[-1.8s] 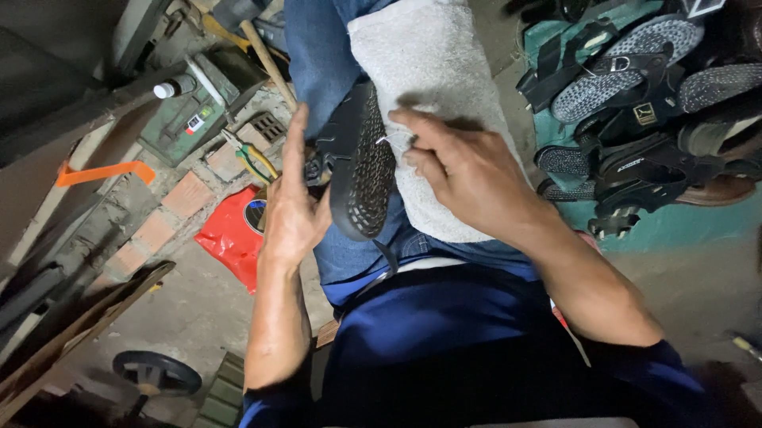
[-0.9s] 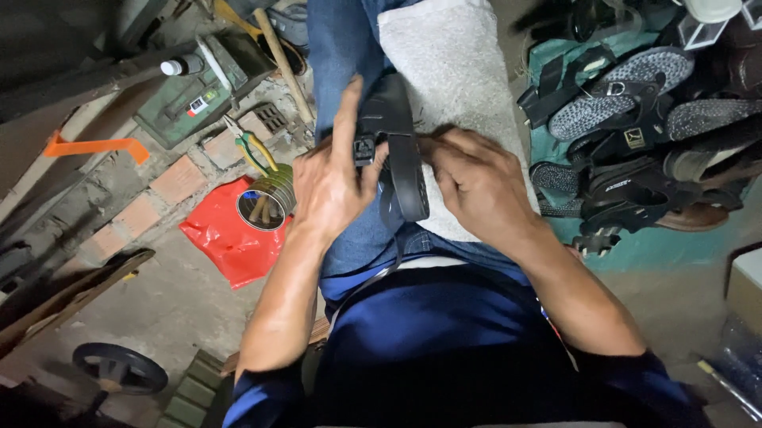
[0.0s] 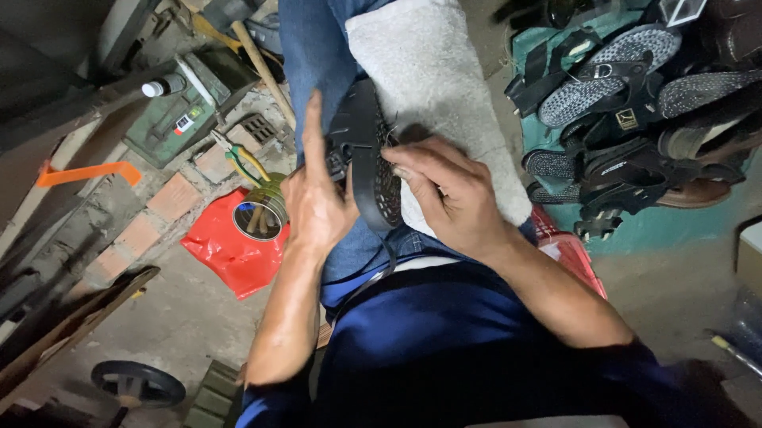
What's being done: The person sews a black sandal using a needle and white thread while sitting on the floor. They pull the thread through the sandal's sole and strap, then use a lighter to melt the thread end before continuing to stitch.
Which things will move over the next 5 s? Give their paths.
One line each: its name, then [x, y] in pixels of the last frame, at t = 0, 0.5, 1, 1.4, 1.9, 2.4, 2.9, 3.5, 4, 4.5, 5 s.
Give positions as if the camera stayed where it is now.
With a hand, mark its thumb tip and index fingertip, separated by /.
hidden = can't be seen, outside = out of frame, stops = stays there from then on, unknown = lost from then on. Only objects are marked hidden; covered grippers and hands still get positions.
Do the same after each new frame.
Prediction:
black sandal with white stitching: [367, 155] [354, 154] [356, 155] [355, 154] [355, 156] [356, 157] [361, 151] [442, 115] [433, 120] stops
white thread: [389, 137] [402, 128] [401, 139] [549, 123] [391, 129] [390, 147] [390, 147] [390, 147] [383, 171] [389, 173] hidden
left hand: [368, 159]/[314, 100] [358, 153]/[298, 83] [366, 157]/[301, 86] [363, 165]/[305, 103] [377, 175]/[308, 103] [354, 181]/[290, 116] [351, 163]/[304, 156] [364, 179]/[369, 182] [358, 183]/[355, 181] [381, 200]/[374, 184] [370, 204]/[381, 187]
right hand: [402, 166]/[383, 152] [462, 116]/[450, 94] [440, 177]/[428, 191] [741, 100]/[737, 130] [451, 129]/[449, 108] [415, 109]/[427, 117] [376, 249]/[397, 142] [468, 146]/[465, 151] [462, 152]/[461, 160] [467, 150]/[463, 153] [454, 154]/[454, 161]

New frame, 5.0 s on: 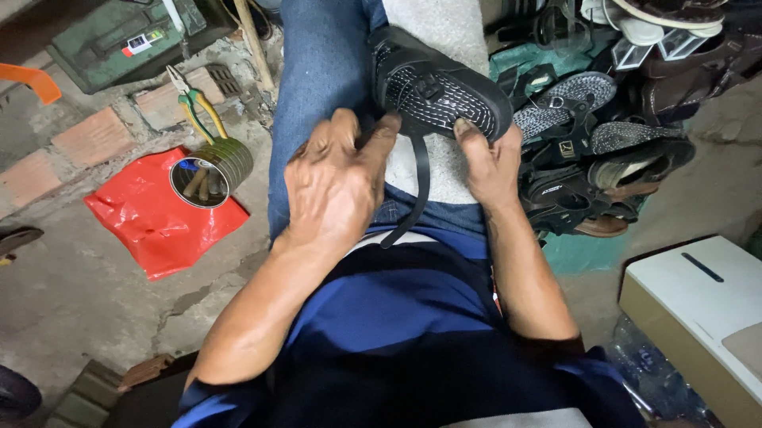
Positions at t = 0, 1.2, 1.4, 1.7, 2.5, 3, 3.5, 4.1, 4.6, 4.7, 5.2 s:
black sandal with white stitching: [439, 86] [418, 81] [417, 83] [418, 80] [439, 83] [499, 134] [505, 83] [502, 78] [452, 113] [453, 112] [469, 104]
white thread: hidden hidden hidden [375, 106] [390, 106] [459, 174] [456, 148] [442, 139] [419, 171] [417, 171] [416, 151]
wooden-handled sewing awl: hidden [387, 173] [377, 154] [364, 148] [387, 149] [429, 199] [428, 166] [424, 165] [388, 183] [383, 186] [376, 203]
left hand: [377, 142]/[393, 125] [418, 168]/[405, 131] [379, 150]/[385, 135] [377, 150]/[369, 124] [399, 155]/[395, 122] [432, 205]/[462, 191] [447, 211]/[450, 161] [432, 213]/[444, 180] [379, 187]/[386, 171] [372, 183]/[385, 180] [368, 210]/[382, 184]
right hand: [453, 120]/[450, 128] [432, 107]/[431, 110] [436, 111]/[431, 117] [433, 100]/[426, 109] [482, 108]/[447, 107] [592, 158]/[506, 127] [582, 121]/[478, 82] [570, 123]/[485, 87] [522, 127]/[431, 140] [526, 125]/[431, 134] [544, 98]/[447, 91]

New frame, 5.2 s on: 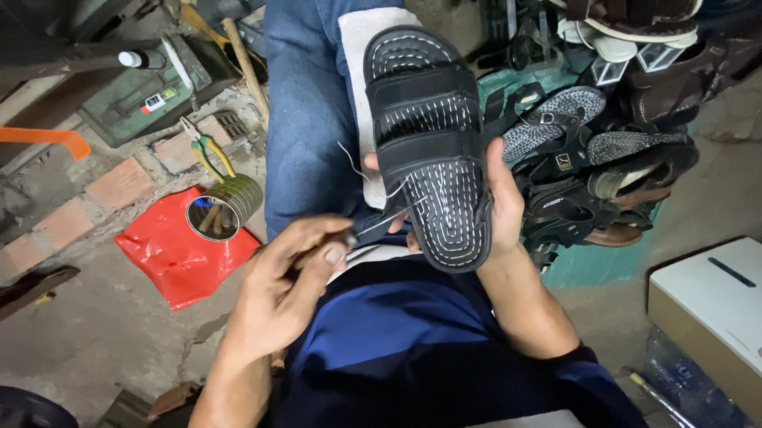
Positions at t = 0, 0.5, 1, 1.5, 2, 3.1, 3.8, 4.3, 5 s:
black sandal with white stitching: [427, 145] [415, 162] [413, 165] [470, 135] [436, 94] [419, 122] [428, 148] [427, 157] [428, 150]
white thread: [381, 190] [392, 180] hidden hidden hidden hidden [438, 167] hidden hidden
wooden-handled sewing awl: [348, 239] [345, 225] [292, 222] [194, 201] hidden hidden hidden hidden hidden
white lighter with red button: [157, 101] [157, 101] [157, 101] [157, 101] [159, 94] [345, 155] [400, 185] [404, 172] [412, 172]
left hand: [340, 246]/[352, 221] [339, 241]/[350, 201] [322, 211]/[314, 193] [203, 192]/[212, 214] [150, 94]/[179, 121] [349, 175]/[364, 156] [407, 188]/[402, 184] [418, 167]/[403, 180] [403, 169]/[399, 195]
right hand: [495, 136]/[405, 136] [481, 148]/[395, 162] [478, 156]/[421, 160] [511, 152]/[511, 120] [490, 117]/[488, 114] [453, 162]/[464, 165] [447, 188]/[458, 198] [439, 192]/[448, 205] [443, 188]/[449, 194]

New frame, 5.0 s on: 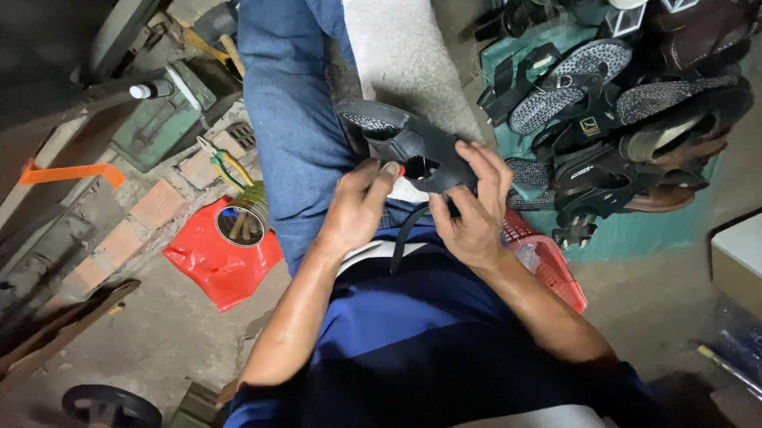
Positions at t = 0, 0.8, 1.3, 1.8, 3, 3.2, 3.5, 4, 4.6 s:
black sandal with white stitching: [412, 145] [409, 153] [409, 150] [408, 149] [410, 126] [406, 127] [380, 125] [331, 234] [321, 341]
white thread: hidden hidden hidden hidden [431, 180] [435, 172] [615, 97] hidden hidden
white lighter with red button: [392, 172] [379, 183] hidden hidden [370, 195] [404, 183] [369, 184] outside outside
left hand: [391, 167]/[392, 193] [404, 171]/[402, 189] [406, 164]/[406, 184] [405, 164]/[400, 189] [404, 195]/[391, 164] [436, 182]/[417, 134] [390, 170]/[371, 156] [315, 283]/[318, 260] [278, 408]/outside
right hand: [433, 182]/[440, 187] [428, 187]/[433, 190] [429, 186]/[433, 186] [430, 186]/[438, 192] [444, 163]/[454, 168] [443, 170]/[445, 167] [632, 126]/[626, 120] [431, 193]/[413, 169] [379, 310]/[360, 293]

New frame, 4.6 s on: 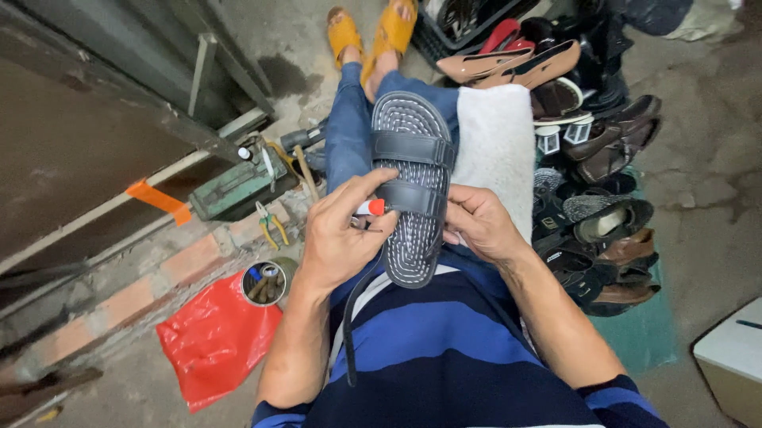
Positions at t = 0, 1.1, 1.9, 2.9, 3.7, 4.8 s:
black sandal with white stitching: [411, 188] [453, 120] [467, 90] [491, 88] [473, 117] [482, 125]
white thread: hidden hidden [467, 107] hidden [512, 112] [510, 209]
white lighter with red button: [369, 208] [391, 160] [445, 132] [419, 144] [442, 186] [442, 181]
left hand: [390, 204]/[392, 173] [419, 176]/[405, 154] [443, 123]/[441, 151] [398, 124]/[429, 148] [466, 192]/[451, 185] [459, 198]/[469, 186]
right hand: [437, 207]/[422, 203] [464, 128]/[458, 121] [482, 115]/[476, 110] [499, 133]/[496, 129] [525, 107]/[515, 111] [521, 204]/[505, 200]

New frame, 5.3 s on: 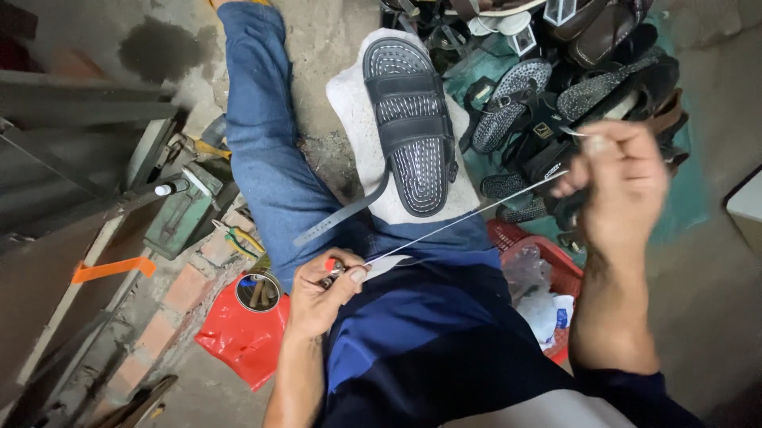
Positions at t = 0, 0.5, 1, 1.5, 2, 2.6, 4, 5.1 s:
black sandal with white stitching: [408, 125] [408, 125] [408, 125] [408, 125] [408, 125] [408, 125] [203, 231] [364, 168]
white thread: [470, 215] [385, 266] [360, 238] [350, 239] [340, 234] [483, 202] hidden hidden
white lighter with red button: [332, 269] [296, 275] [185, 239] [176, 218] stops
white towel: [399, 133] [399, 133] [399, 133] [399, 133] [399, 133] [399, 133] [424, 141] [344, 124]
left hand: [361, 270]/[364, 277] [352, 264]/[353, 267] [201, 239]/[209, 232] [189, 225]/[199, 223] [214, 239]/[215, 241] [288, 187]/[270, 171] [220, 283]/[199, 298] [280, 182]/[284, 152]
right hand: [595, 136]/[585, 131] [411, 265]/[397, 267] [408, 271]/[392, 265] [389, 258]/[378, 249] [381, 257]/[367, 249] [526, 196]/[523, 194] [474, 175]/[475, 170] [401, 204]/[405, 161]

